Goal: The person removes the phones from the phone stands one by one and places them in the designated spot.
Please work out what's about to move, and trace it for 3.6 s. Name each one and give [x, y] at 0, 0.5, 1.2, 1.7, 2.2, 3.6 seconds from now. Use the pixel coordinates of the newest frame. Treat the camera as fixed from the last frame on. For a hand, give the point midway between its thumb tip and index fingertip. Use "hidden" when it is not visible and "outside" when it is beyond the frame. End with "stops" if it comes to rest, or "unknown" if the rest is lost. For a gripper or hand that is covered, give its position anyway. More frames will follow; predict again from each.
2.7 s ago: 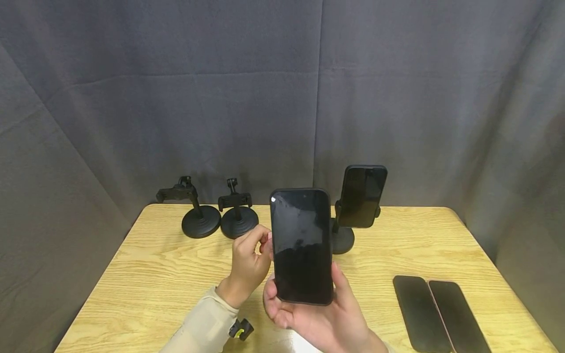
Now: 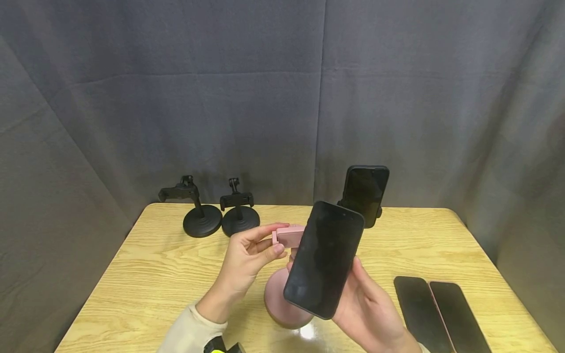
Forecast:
black smartphone: [324, 260] [327, 262] [330, 262] [336, 265] [342, 266] hidden
pink phone stand: [293, 272] [293, 270] [290, 268] [285, 261] [286, 253] hidden
left hand: [287, 233] [284, 233] [279, 228] [275, 220] [276, 212] unknown
right hand: [338, 244] [340, 245] [343, 246] [346, 248] [354, 249] unknown

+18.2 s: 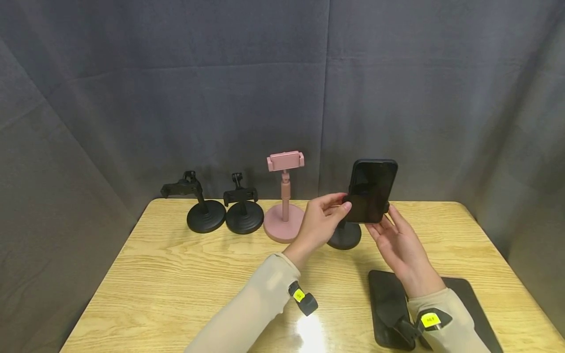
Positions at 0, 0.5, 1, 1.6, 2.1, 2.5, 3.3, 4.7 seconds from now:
black smartphone with dark blue edge: [371, 191] [370, 190] [368, 189] [364, 186] [365, 183] [362, 179] [343, 180] [318, 192]
black round-base phone stand: [343, 224] [343, 224] [342, 226] [341, 231] [342, 231] [338, 232] [323, 239] [304, 250]
left hand: [345, 198] [348, 198] [345, 196] [342, 195] [340, 192] [336, 192] [320, 192] [300, 204]
right hand: [376, 198] [377, 198] [374, 199] [372, 197] [375, 193] [374, 194] [361, 202] [337, 206]

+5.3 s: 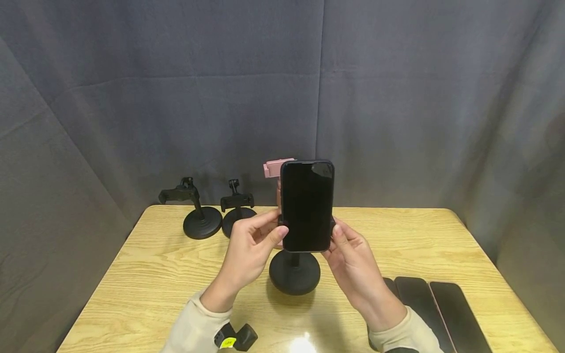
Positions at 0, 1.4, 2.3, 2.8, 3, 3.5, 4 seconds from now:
black smartphone with dark blue edge: [306, 206] [297, 228] [293, 237] stops
black round-base phone stand: [296, 259] [289, 271] stops
left hand: [292, 217] [284, 235] [280, 242] stops
right hand: [325, 217] [314, 236] [309, 242] stops

